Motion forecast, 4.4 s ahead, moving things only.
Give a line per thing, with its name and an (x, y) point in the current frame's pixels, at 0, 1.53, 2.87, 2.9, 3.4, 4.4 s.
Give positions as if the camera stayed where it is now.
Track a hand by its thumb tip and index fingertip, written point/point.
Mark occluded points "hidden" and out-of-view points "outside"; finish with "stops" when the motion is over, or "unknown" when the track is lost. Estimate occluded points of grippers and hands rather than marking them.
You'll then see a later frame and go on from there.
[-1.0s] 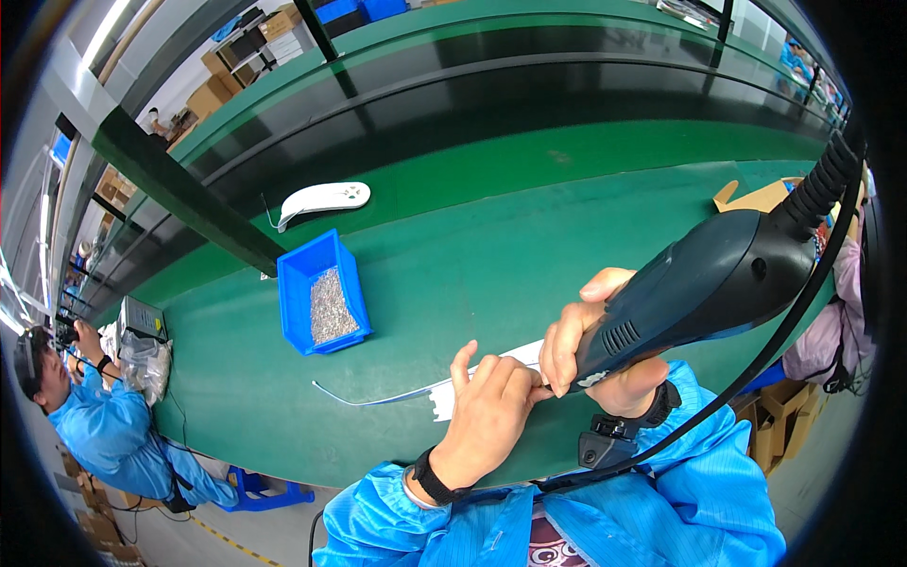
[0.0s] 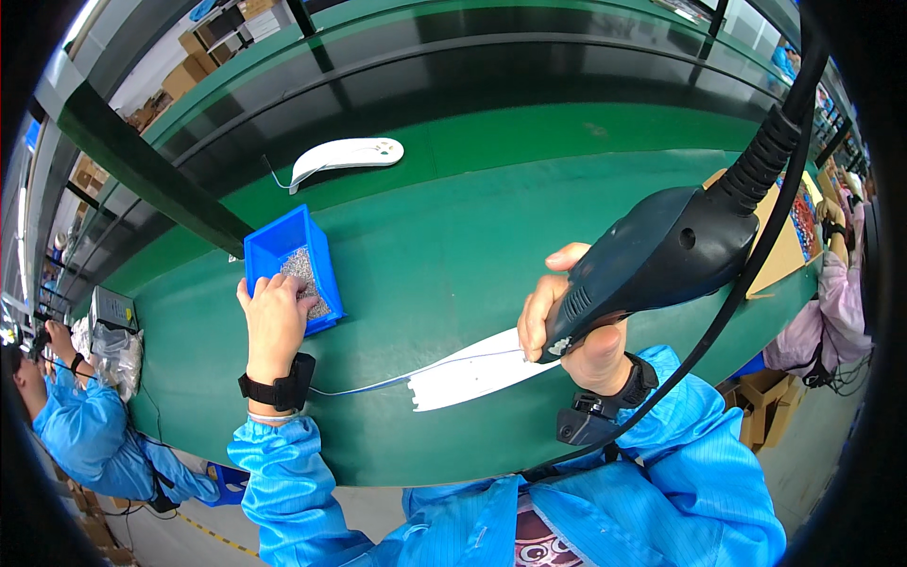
black corded electric screwdriver: (655, 259) (602, 292) (618, 332) (614, 330) (584, 285) (571, 274)
left hand: (305, 294)/(298, 287) (423, 371)/(428, 365) (446, 382)/(446, 377) (441, 383)/(441, 377) (407, 365)/(408, 364) (413, 361)/(422, 358)
right hand: (617, 349)/(537, 254) (551, 389)/(489, 275) (557, 434)/(482, 281) (546, 435)/(475, 286) (527, 383)/(477, 271) (526, 372)/(475, 273)

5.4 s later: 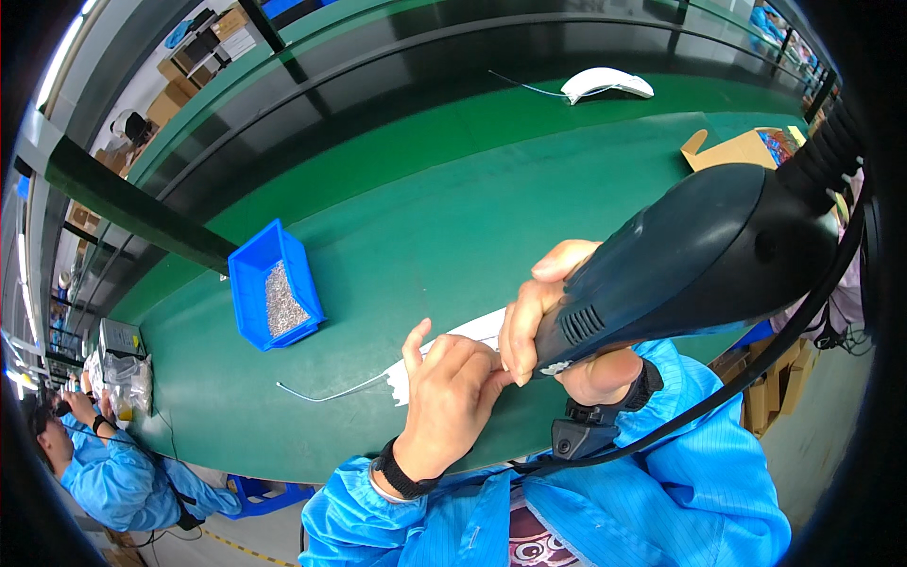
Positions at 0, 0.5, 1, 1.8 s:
black corded electric screwdriver: (683, 259) (669, 228) (676, 214) (679, 217)
left hand: (505, 381)/(499, 355) (477, 377)/(460, 324) (487, 371)/(472, 316) (502, 363)/(490, 311)
right hand: (647, 372)/(521, 253) (646, 312)/(560, 229) (656, 299)/(571, 223) (656, 298)/(582, 224)

